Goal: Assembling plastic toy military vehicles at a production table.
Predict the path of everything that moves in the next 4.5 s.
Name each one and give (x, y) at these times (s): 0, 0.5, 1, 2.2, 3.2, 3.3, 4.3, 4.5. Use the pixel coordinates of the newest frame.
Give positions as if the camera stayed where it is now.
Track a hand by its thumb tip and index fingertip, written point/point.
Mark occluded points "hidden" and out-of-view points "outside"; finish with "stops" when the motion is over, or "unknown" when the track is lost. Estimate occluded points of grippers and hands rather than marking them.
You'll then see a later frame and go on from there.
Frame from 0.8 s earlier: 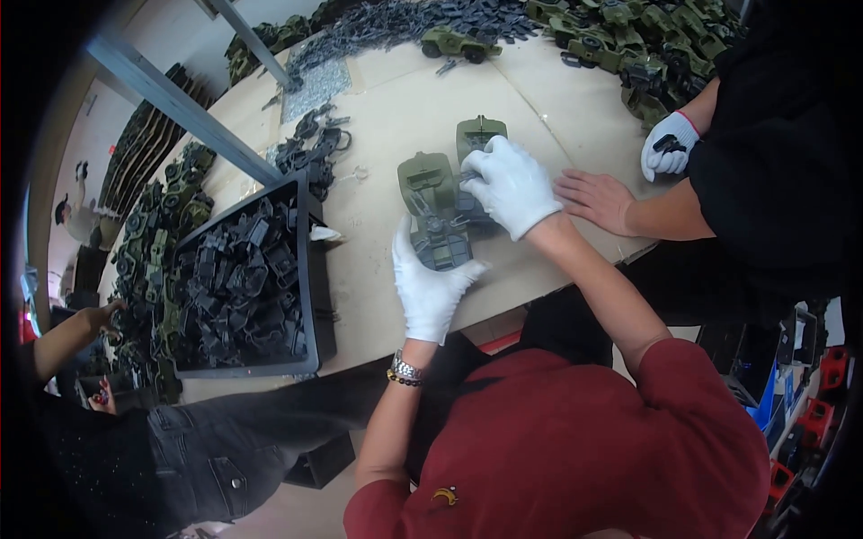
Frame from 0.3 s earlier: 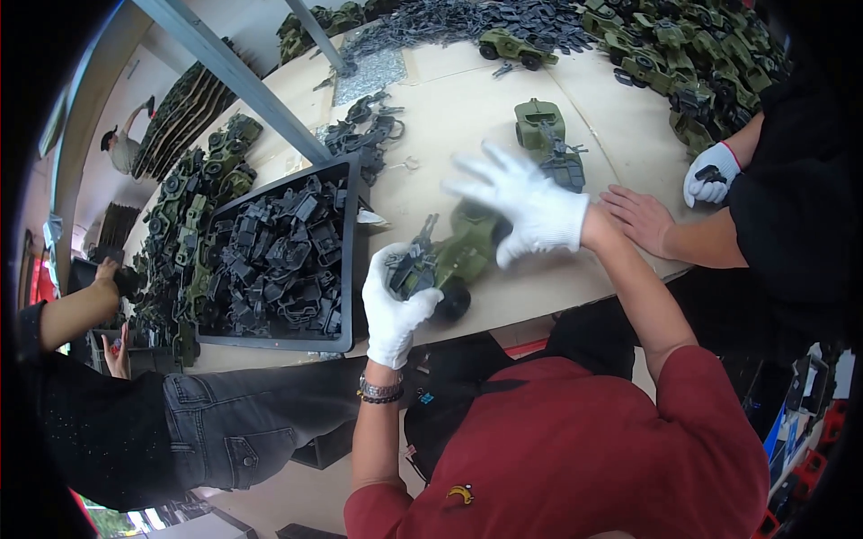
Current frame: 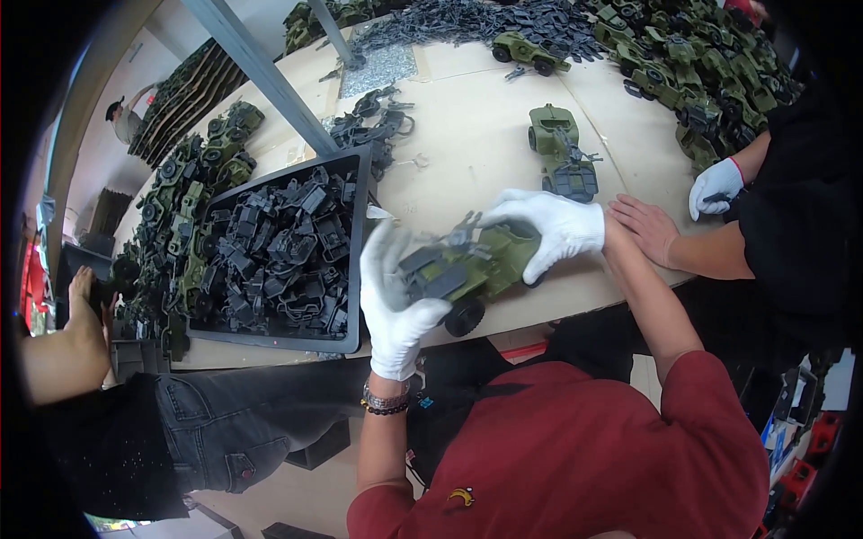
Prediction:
green toy military quad bike: (468, 269) (437, 270) (451, 301) (457, 302) (446, 277) (444, 275) (435, 272) (436, 274)
bunch of dark grey plastic racks: (371, 125) (371, 125) (368, 139) (465, 154) stops
dark grey plastic rack: hidden hidden hidden (512, 213) (530, 249) (533, 257) (512, 287) (515, 292)
left hand: (450, 305)/(393, 229) (457, 276)/(446, 258) (473, 317)/(463, 285) (475, 311)/(464, 290) (435, 266)/(441, 256) (434, 266)/(442, 257) (468, 279)/(437, 252) (473, 283)/(439, 256)
right hand: (525, 286)/(479, 221) (435, 171)/(425, 157) (337, 159)/(332, 155) (384, 124)/(382, 111) (522, 232)/(509, 208) (524, 242)/(514, 217) (511, 318)/(500, 258) (514, 328)/(508, 263)

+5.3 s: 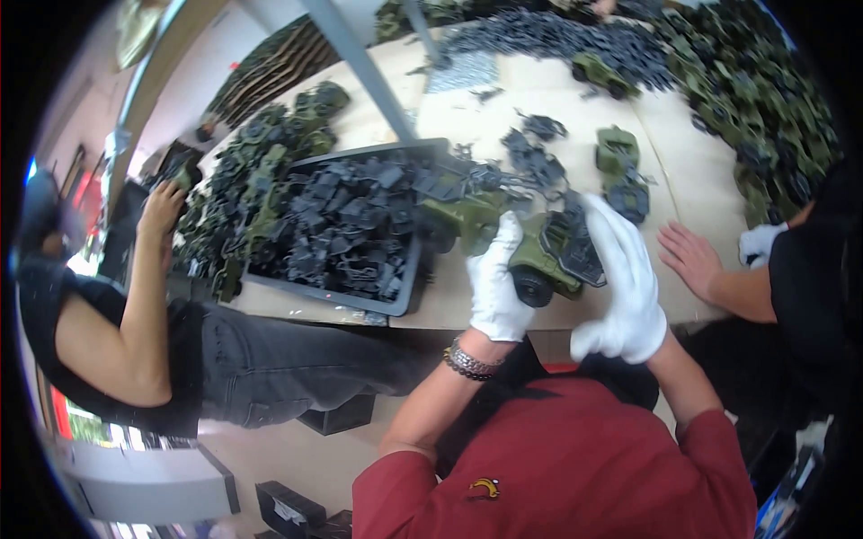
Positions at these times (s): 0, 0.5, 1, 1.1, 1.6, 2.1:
green toy military quad bike: (506, 232) (526, 223) (246, 110) (183, 139) hidden hidden
green toy military quad bike: (622, 172) (622, 172) (622, 172) (593, 155) (587, 203) (478, 223)
left hand: (510, 215)/(517, 204) (500, 204)/(540, 202) (223, 102)/(243, 98) (163, 142)/(184, 130) (539, 239)/(550, 171) (480, 219)/(491, 205)
right hand: (563, 349)/(588, 213) (558, 279)/(584, 200) (615, 199)/(651, 160) (588, 177)/(618, 142) (636, 194)/(619, 186) (571, 236)/(566, 200)

